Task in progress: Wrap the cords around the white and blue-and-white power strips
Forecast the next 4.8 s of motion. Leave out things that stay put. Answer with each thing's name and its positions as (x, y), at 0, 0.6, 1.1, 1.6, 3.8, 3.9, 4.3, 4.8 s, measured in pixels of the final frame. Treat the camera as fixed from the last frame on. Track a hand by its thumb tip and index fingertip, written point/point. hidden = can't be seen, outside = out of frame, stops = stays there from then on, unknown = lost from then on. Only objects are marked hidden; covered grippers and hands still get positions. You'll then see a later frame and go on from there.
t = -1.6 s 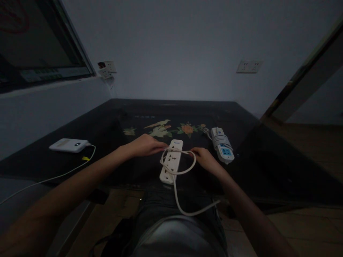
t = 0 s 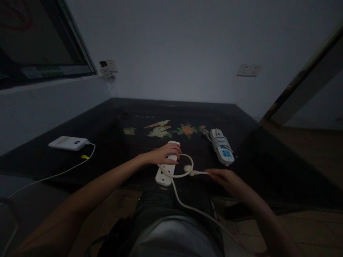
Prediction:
left hand: (177, 165)/(179, 162) (179, 156)/(179, 157) (173, 176)/(177, 171) (176, 171)/(175, 171) (181, 162)/(180, 162) (182, 163)/(180, 163) (181, 169)/(179, 169) (184, 172)/(182, 172)

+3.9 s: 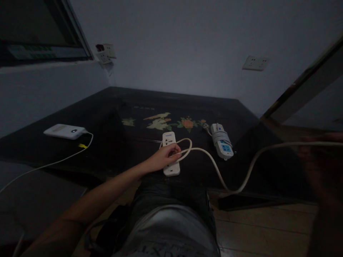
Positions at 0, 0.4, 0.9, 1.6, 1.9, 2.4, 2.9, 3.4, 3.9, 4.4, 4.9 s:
white power strip with cord: (170, 153) (170, 156) (172, 158) (173, 158) (172, 158) (173, 159) (175, 152) (172, 149) (175, 144) stops
left hand: (182, 155)/(180, 155) (181, 161)/(178, 161) (183, 164)/(181, 164) (184, 161)/(184, 164) (189, 156)/(190, 155) (184, 144)/(185, 147) (180, 130)/(179, 132) (157, 90)/(156, 94) (171, 109)/(172, 110) (189, 152)/(186, 152) (185, 144)/(183, 145)

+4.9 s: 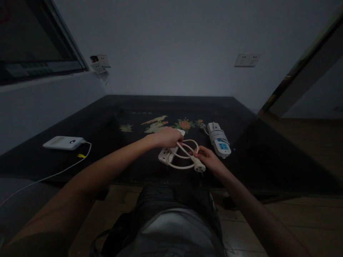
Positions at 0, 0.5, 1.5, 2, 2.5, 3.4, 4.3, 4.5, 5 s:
left hand: (182, 145)/(180, 147) (172, 130)/(173, 131) (147, 107)/(147, 118) (98, 33)/(116, 47) (131, 69)/(124, 75) (132, 67)/(111, 78) (130, 87)/(130, 87) (131, 87)/(136, 92) (137, 112)/(139, 116)
right hand: (192, 154)/(195, 154) (193, 153)/(196, 154) (192, 151)/(194, 148) (192, 149)/(194, 143) (192, 152)/(189, 151) (139, 118)/(136, 116) (169, 124)/(167, 123) (166, 125)/(165, 124) (160, 148)/(147, 147)

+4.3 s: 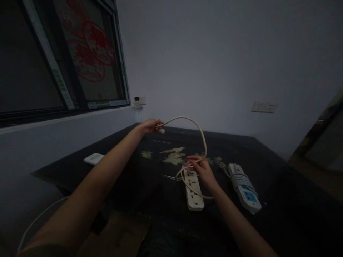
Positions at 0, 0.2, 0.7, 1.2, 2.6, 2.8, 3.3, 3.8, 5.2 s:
white power strip with cord: (193, 188) (194, 188) (192, 183) (193, 186) (194, 183) (194, 183) (191, 169) (185, 160) (179, 164)
left hand: (162, 123)/(163, 124) (163, 124)/(165, 128) (161, 142)/(162, 146) (157, 153)/(157, 153) (195, 191)/(192, 184) (194, 191)/(191, 185) (189, 177)/(191, 172) (185, 171)/(181, 163) (178, 177)/(175, 168)
right hand: (191, 160)/(188, 158) (189, 160)/(186, 159) (180, 183)/(169, 180) (164, 204)/(162, 202) (205, 202)/(201, 184) (205, 199)/(199, 183) (218, 191)/(209, 184) (223, 192)/(215, 190) (219, 203)/(213, 201)

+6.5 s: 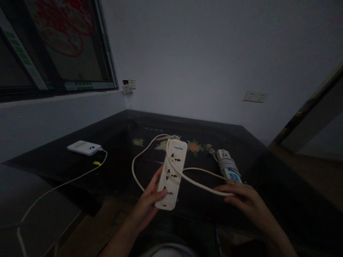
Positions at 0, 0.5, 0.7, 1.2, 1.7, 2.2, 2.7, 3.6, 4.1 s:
white power strip with cord: (171, 174) (173, 178) (172, 177) (174, 181) (173, 179) (174, 177) (175, 180) (175, 178) (172, 179)
left hand: (167, 190)/(164, 167) (167, 186)/(169, 170) (166, 187)/(167, 171) (166, 191)/(168, 173) (175, 190)/(164, 167) (177, 189)/(166, 165) (176, 191)/(169, 172) (172, 189)/(167, 168) (176, 188)/(159, 162)
right hand: (221, 196)/(215, 191) (217, 196)/(210, 193) (215, 193)/(211, 194) (215, 192)/(211, 193) (208, 195)/(198, 188) (195, 200)/(188, 194) (197, 190)/(187, 184) (201, 187)/(191, 185) (192, 195)/(182, 191)

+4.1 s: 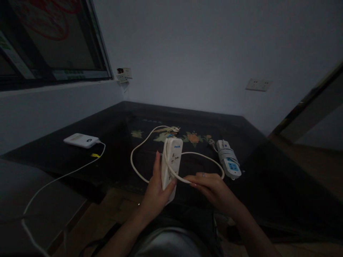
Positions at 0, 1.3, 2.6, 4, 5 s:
white power strip with cord: (171, 169) (166, 180) (168, 172) (171, 179) (174, 180)
left hand: (175, 178)/(158, 153) (166, 179)/(158, 151) (170, 175)/(159, 152) (172, 181)/(162, 156) (179, 185)/(163, 155)
right hand: (191, 184)/(180, 181) (196, 169)/(194, 172) (177, 175)/(172, 168) (181, 172)/(186, 171) (181, 184)/(186, 186)

